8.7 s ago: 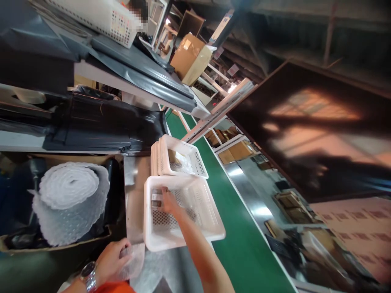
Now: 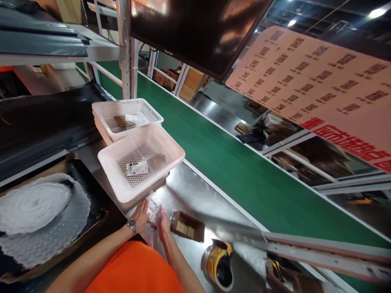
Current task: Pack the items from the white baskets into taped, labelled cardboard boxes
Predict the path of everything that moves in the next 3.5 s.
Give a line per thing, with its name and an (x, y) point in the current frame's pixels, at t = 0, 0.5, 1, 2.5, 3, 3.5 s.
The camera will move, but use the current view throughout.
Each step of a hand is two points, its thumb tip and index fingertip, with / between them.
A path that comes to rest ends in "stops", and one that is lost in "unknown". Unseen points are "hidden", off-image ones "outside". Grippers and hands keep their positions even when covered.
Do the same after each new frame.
small brown cardboard box: (188, 226) (188, 226) (188, 226) (188, 226) (180, 216) (180, 217)
piece of bubble wrap: (154, 215) (158, 215) (158, 218) (199, 228) (192, 230) (189, 232)
left hand: (147, 213)/(150, 201) (147, 224)/(156, 200) (153, 216)/(161, 200) (193, 235)/(200, 218) (189, 228)/(186, 234) (193, 235)/(187, 234)

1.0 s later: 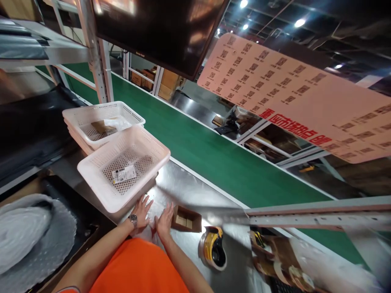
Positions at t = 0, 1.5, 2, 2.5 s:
small brown cardboard box: (187, 220) (187, 220) (174, 212) (174, 213)
piece of bubble wrap: (153, 220) (192, 220) (186, 224) (184, 226)
left hand: (148, 219)/(153, 201) (187, 228)/(192, 210) (183, 222)/(181, 229) (188, 228)/(182, 228)
right hand: (156, 217)/(161, 205) (200, 228)/(196, 225) (191, 227)/(190, 227) (187, 231)/(185, 229)

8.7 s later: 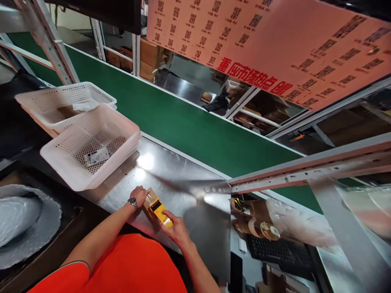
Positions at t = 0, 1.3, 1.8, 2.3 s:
small brown cardboard box: hidden (146, 205) (137, 204) (143, 204)
yellow tape dispenser: (160, 212) (167, 213) (146, 205) (154, 209)
right hand: (162, 226)/(161, 215) (173, 225)/(165, 216) (152, 215)/(147, 206) (159, 217)/(155, 213)

